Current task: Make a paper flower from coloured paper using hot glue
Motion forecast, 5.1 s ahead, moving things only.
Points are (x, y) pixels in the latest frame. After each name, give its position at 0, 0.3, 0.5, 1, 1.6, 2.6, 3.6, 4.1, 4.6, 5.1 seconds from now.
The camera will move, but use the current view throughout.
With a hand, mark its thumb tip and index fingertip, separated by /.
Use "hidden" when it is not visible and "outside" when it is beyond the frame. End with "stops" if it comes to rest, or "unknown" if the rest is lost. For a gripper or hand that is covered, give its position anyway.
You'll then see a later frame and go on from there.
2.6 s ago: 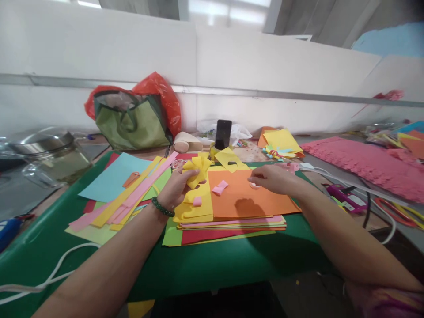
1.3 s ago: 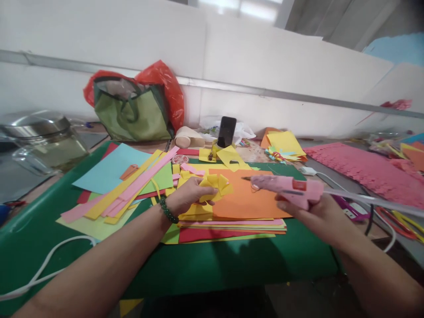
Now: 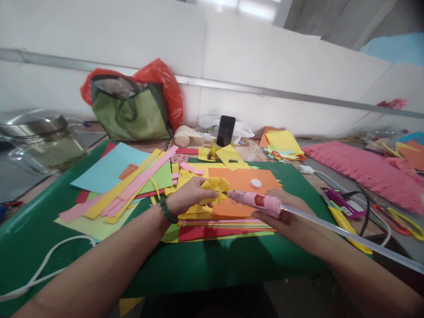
yellow paper flower: (215, 189) (216, 186) (213, 184) (207, 174) (204, 173) (211, 181) stops
pink hot glue gun: (258, 202) (273, 194) (309, 157) (292, 171) stops
pink paper petal: (219, 187) (219, 187) (219, 187) (219, 187) (217, 188) (226, 179) (223, 183) (223, 183) (224, 183) (227, 181)
left hand: (220, 196)/(219, 196) (221, 193)/(219, 193) (221, 189)/(219, 189) (216, 176)/(210, 176) (212, 176)/(209, 173) (218, 186)/(215, 184) (221, 188)/(217, 188) (223, 189)/(218, 189) (223, 185)/(219, 189) (224, 185)/(222, 186)
right hand: (253, 207)/(267, 216) (271, 198)/(273, 199) (291, 161)/(297, 174) (284, 176)/(290, 184) (219, 184)/(227, 188) (225, 179)/(227, 180) (222, 182)/(228, 177) (221, 182)/(228, 177) (222, 183)/(230, 180) (220, 186)/(223, 168)

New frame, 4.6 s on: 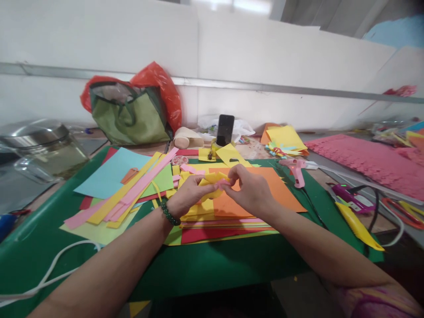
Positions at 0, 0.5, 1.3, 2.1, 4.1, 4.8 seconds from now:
yellow paper flower: (212, 183) (213, 182) (215, 183) (216, 173) (218, 180) (220, 183)
pink hot glue gun: (294, 169) (294, 169) (294, 169) (294, 169) hidden (260, 193)
pink paper petal: (223, 184) (227, 182) (229, 184) (228, 180) (223, 192) (222, 200)
left hand: (222, 186)/(219, 190) (223, 185)/(222, 187) (225, 189)/(223, 191) (224, 182)/(220, 179) (221, 185)/(213, 191) (222, 190)/(211, 197)
right hand: (222, 183)/(230, 180) (220, 187)/(222, 168) (221, 187)/(220, 170) (222, 177)/(225, 164) unknown

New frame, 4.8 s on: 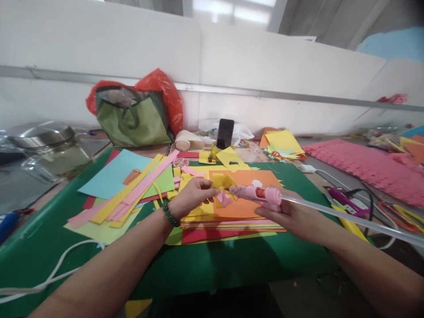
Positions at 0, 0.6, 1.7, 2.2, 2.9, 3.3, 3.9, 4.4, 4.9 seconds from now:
yellow paper flower: (221, 185) (221, 184) (196, 161) (202, 167) (212, 177) (213, 178) (212, 178) (212, 176) (210, 176)
pink hot glue gun: (258, 194) (260, 194) (291, 173) stops
pink paper petal: (223, 200) (224, 199) (207, 163) (212, 172) (221, 185) (223, 189) (223, 190) (220, 189) (224, 186)
pink paper petal: hidden hidden (223, 185) (221, 186) (227, 177) (224, 181) (223, 182) (222, 180) (224, 177)
left hand: (223, 191)/(211, 198) (223, 192)/(211, 198) (205, 166)/(200, 164) (211, 173)/(207, 170) (219, 185)/(214, 185) (220, 188)/(216, 187) (219, 189)/(217, 188) (222, 183)/(220, 184) (221, 183)/(220, 179)
right hand: (254, 209)/(244, 199) (256, 209)/(252, 207) (284, 181)/(295, 190) (220, 186)/(226, 186) (224, 179)/(225, 181) (224, 180)/(225, 183) (224, 180)/(224, 181) (223, 180)/(225, 174) (225, 175)/(229, 171)

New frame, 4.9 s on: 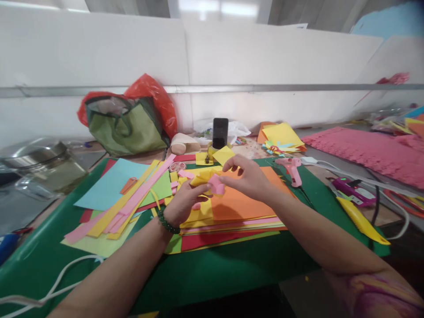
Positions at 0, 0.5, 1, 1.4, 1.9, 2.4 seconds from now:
pink paper petal: (219, 189) (220, 189) (221, 193) (222, 194) (219, 196) (217, 198)
pink paper petal: (215, 181) (216, 181) (215, 190) stops
right hand: (219, 177)/(223, 172) (216, 177)/(223, 168) (217, 185)/(214, 168) stops

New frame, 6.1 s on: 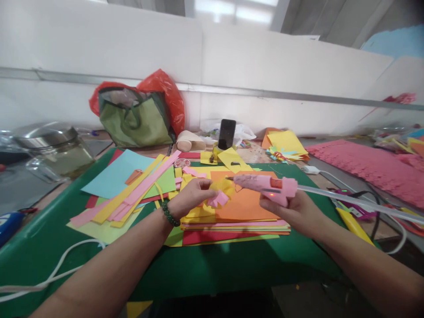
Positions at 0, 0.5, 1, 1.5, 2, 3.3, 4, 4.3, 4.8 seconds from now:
yellow paper flower: (222, 189) (201, 161) (193, 159) (184, 154) (182, 152) (214, 182) (215, 180) (215, 179) (215, 176)
pink hot glue gun: (268, 186) (304, 160) (297, 175) stops
pink paper petal: (213, 202) (207, 176) (204, 166) (194, 157) (194, 157) (219, 196) (220, 196) (220, 194) (222, 189)
pink paper petal: (221, 198) (207, 165) (200, 158) (188, 149) (187, 147) (221, 191) (222, 191) (222, 189) (223, 180)
pink paper petal: (199, 202) (199, 202) (199, 202) (199, 202) (200, 201) (221, 182) (218, 183) (217, 182) (214, 176)
left hand: (221, 193)/(213, 197) (205, 167)/(199, 168) (199, 163)/(194, 161) (188, 157)/(182, 156) (186, 157)/(182, 156) (218, 189)/(212, 190) (222, 189)/(213, 188) (221, 189)/(213, 189) (220, 183)/(218, 181)
right hand: (259, 197)/(257, 196) (290, 158)/(291, 172) (294, 187)/(304, 196) (211, 194)/(214, 200) (200, 202)/(205, 202) (227, 181)/(220, 180) (221, 179)/(221, 181) (219, 179)/(221, 182) (229, 169)/(232, 154)

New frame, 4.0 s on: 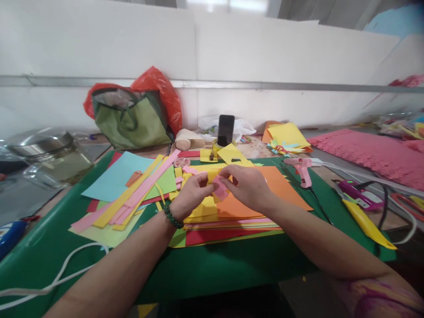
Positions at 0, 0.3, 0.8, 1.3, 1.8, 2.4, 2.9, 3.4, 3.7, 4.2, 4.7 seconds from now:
yellow paper flower: (215, 178) (215, 178) (214, 175) (211, 168) (214, 174) stops
pink paper petal: (221, 194) (221, 193) (223, 188) (221, 180) (222, 190) (223, 191) (224, 188) (224, 191) (223, 187) (226, 186) hidden
pink paper petal: (223, 189) (223, 187) (223, 178) (220, 170) (223, 182) (223, 184) (225, 177) (225, 179) (224, 175) stops
pink paper petal: (218, 181) (217, 180) (214, 175) (209, 169) (216, 177) (217, 178) (215, 174) (216, 177) (213, 173) (213, 175) (213, 178)
left hand: (222, 187)/(213, 187) (221, 187)/(213, 187) (221, 181)/(218, 180) (219, 178)/(214, 172) (220, 185)/(219, 184) (222, 185)/(221, 183) (222, 183)/(224, 175) (221, 181)/(221, 181) (219, 178)/(218, 179) (223, 181)/(219, 181) (220, 182)/(211, 166)
right hand: (221, 177)/(221, 179) (220, 177)/(221, 180) (228, 166)/(231, 151) (220, 170)/(222, 159) (219, 175)/(222, 175) (220, 173)/(223, 170) (218, 181)/(217, 163) (220, 183)/(215, 166) (219, 180)/(217, 162) stops

